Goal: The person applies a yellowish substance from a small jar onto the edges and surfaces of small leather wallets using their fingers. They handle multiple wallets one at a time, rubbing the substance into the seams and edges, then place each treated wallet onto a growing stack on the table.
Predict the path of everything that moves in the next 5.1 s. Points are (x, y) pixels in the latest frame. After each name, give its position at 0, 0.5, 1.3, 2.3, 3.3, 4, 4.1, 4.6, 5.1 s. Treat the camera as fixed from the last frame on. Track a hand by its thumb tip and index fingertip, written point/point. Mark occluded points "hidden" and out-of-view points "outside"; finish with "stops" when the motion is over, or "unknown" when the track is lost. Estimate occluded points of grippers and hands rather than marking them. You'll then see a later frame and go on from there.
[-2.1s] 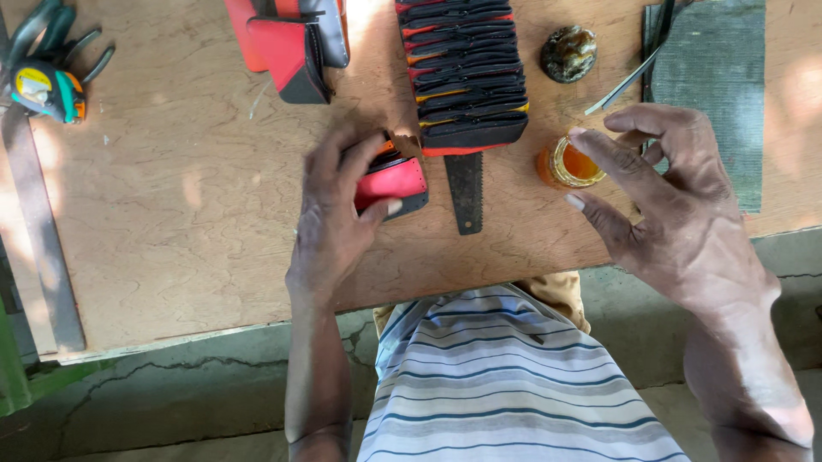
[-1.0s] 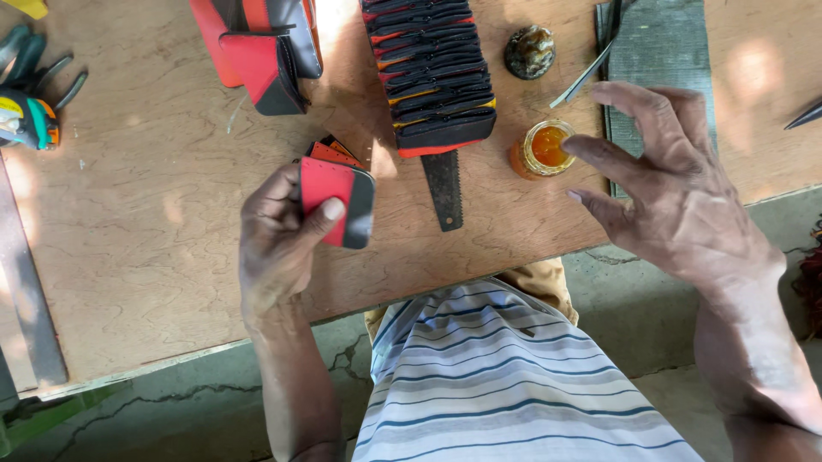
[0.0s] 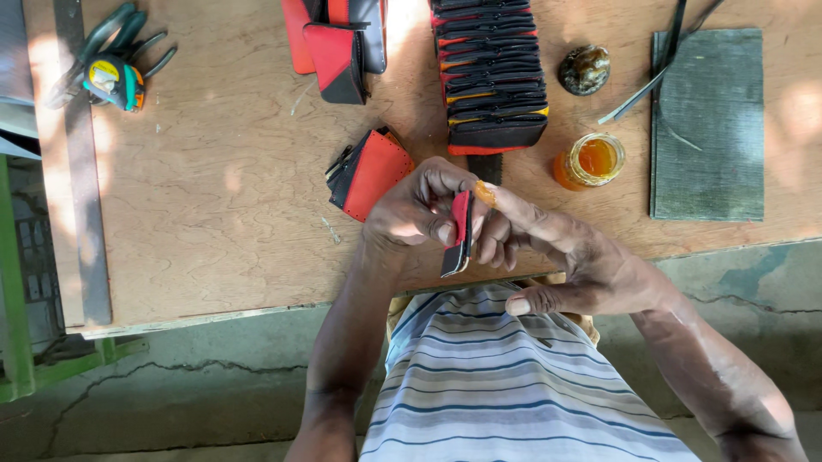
red, black and brown leather wallet: (459, 232) (461, 230) (444, 221) (440, 227) (438, 196) (497, 213) stops
left hand: (454, 242)/(487, 217) (456, 237)/(486, 214) (433, 223)/(453, 212) (439, 225)/(461, 211) (428, 170)/(451, 169) (488, 209)/(495, 187) (495, 211)/(500, 189) (490, 205)/(497, 184) (491, 209)/(495, 184)
right hand: (513, 314)/(495, 194) (513, 311)/(490, 209) (501, 286)/(481, 217) (494, 238)/(455, 192) (515, 219)/(455, 196) (599, 212)/(591, 165) (602, 210)/(589, 166) (619, 212)/(612, 169) (596, 266)/(617, 168)

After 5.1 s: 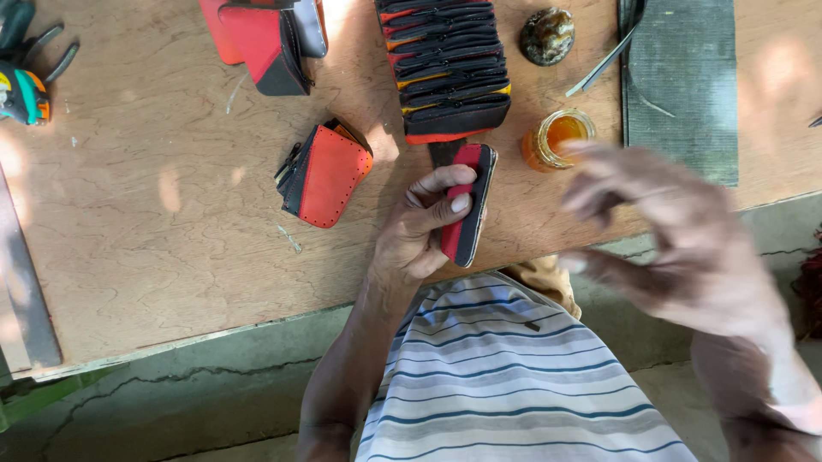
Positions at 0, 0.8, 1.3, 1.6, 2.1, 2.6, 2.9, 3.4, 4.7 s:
red, black and brown leather wallet: (467, 205) (460, 191) (457, 178) (457, 182) (456, 199) (449, 184) (445, 206) (439, 199) (432, 169)
left hand: (461, 203)/(462, 176) (457, 194)/(467, 145) (452, 194)/(462, 131) (453, 200)/(461, 141) (445, 224)/(459, 166) (443, 200)/(449, 148) (433, 224)/(419, 147) (428, 197)/(438, 171) (422, 167)/(424, 151)
right hand: (576, 264)/(593, 161) (507, 290)/(471, 235) (511, 245)/(464, 232) (512, 245)/(456, 225) (504, 210)/(485, 133) (520, 257)/(471, 235) (595, 198)/(580, 143) (600, 192)/(591, 149) (516, 212)/(463, 201)

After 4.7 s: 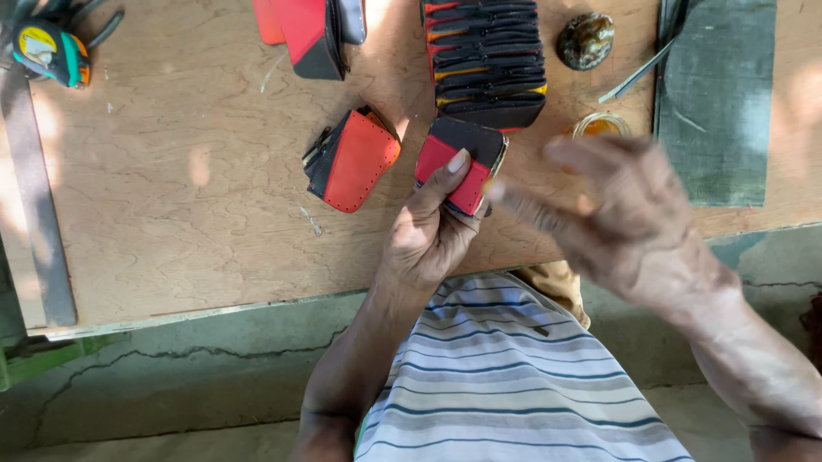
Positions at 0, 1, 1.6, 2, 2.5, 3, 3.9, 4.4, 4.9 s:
red, black and brown leather wallet: (461, 164) (458, 164) (466, 175) (432, 228) (424, 240) (425, 238) (418, 220) (420, 206) (415, 198)
left hand: (452, 161)/(455, 146) (449, 157)/(454, 138) (464, 171)/(487, 160) (438, 222)/(464, 193) (434, 242)/(461, 205) (436, 239)/(463, 202) (431, 218)/(455, 174) (427, 206)/(452, 163) (418, 202)/(440, 162)
right hand: (545, 214)/(496, 198) (533, 206)/(476, 199) (555, 192)/(502, 163) (549, 217)/(519, 190) (561, 230)/(501, 201) (552, 208)/(499, 199) (557, 230)/(503, 232) (536, 222)/(490, 204) (546, 229)/(508, 213)

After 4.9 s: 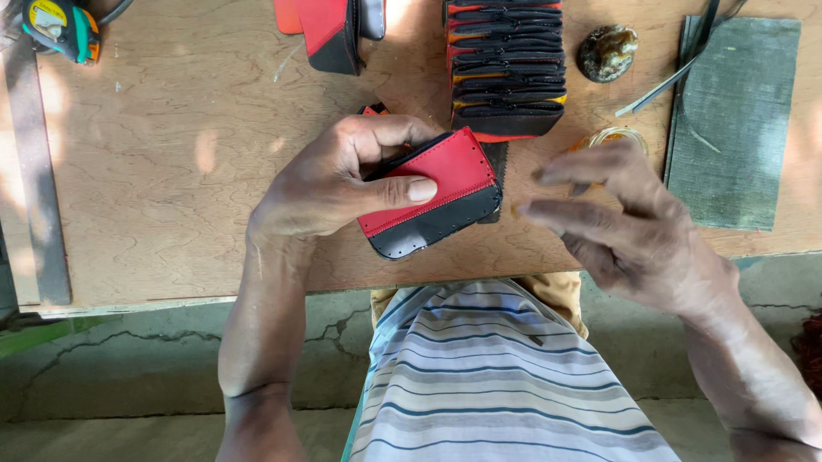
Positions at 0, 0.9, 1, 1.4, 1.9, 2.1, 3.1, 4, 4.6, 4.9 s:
red, black and brown leather wallet: (430, 193) (435, 182) (435, 181) (436, 178) (432, 159) (433, 159) (413, 119) (417, 113) (426, 115) (472, 122)
left hand: (435, 197)/(458, 157) (433, 193)/(441, 143) (432, 190)/(438, 141) (433, 185)/(439, 138) (431, 160)/(431, 117) (437, 161)/(437, 113) (410, 124)/(401, 74) (415, 122)/(400, 81) (429, 118)/(400, 73) (459, 136)/(458, 122)
right hand: (556, 233)/(523, 214) (550, 213)/(491, 171) (553, 225)/(479, 189) (566, 204)/(486, 182) (547, 248)/(477, 225) (531, 230)/(489, 196) (534, 227)/(476, 192) (526, 210)/(477, 163) (564, 221)/(563, 167) (638, 228)/(633, 168)

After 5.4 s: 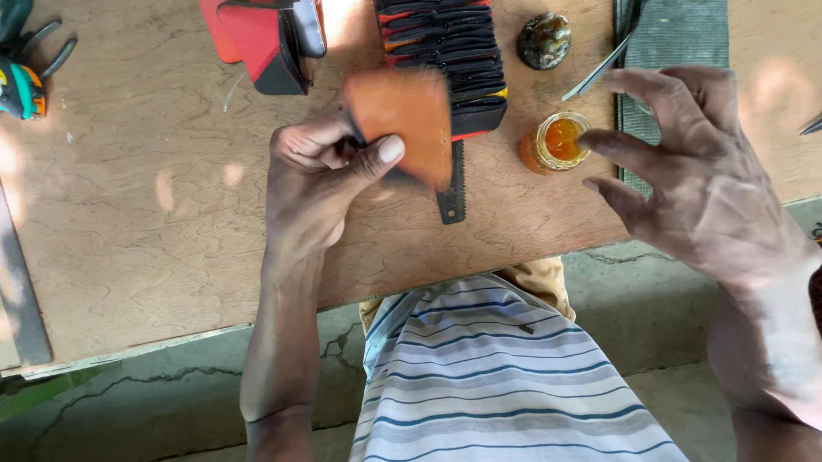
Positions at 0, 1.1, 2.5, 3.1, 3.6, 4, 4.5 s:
red, black and brown leather wallet: (399, 128) (404, 229) (393, 206) (391, 195) (387, 184) (375, 170) (370, 158)
left hand: (393, 159)/(391, 128) (403, 235)/(438, 172) (390, 215)/(410, 163) (389, 203)/(394, 158) (380, 190)/(378, 140) (372, 172)/(361, 136) (368, 161)/(352, 115)
right hand: (604, 195)/(590, 150) (505, 269)/(463, 195) (507, 274)/(466, 196) (492, 263)/(454, 170) (483, 255)/(433, 168) (471, 267)/(417, 204) (472, 258)/(425, 183)

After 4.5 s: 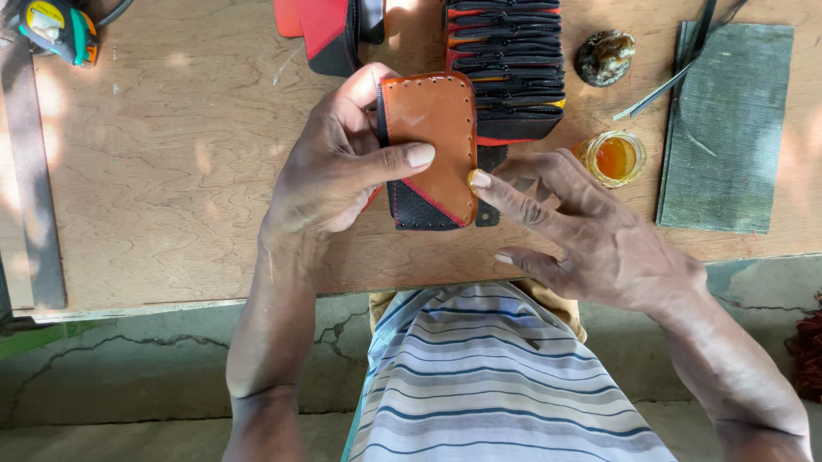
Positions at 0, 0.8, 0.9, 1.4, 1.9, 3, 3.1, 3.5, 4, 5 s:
red, black and brown leather wallet: (429, 150) (409, 112) (412, 113) (411, 109) (412, 109) (505, 173) (509, 163) (525, 148) (526, 146) (518, 144)
left hand: (428, 153)/(417, 104) (406, 122)/(383, 71) (411, 121)/(389, 72) (412, 117)/(388, 73) (414, 120)/(390, 78) (509, 172)/(515, 160) (515, 164)/(522, 152) (537, 147)/(539, 136) (541, 143)/(539, 133) (385, 120)/(384, 89)
right hand: (506, 265)/(480, 184) (494, 236)/(465, 182) (502, 227)/(500, 143) (509, 215)/(466, 168) (516, 208)/(491, 147) (656, 193)/(702, 135) (667, 189)/(720, 131) (679, 190)/(732, 135) (673, 195)/(723, 138) (649, 208)/(681, 149)

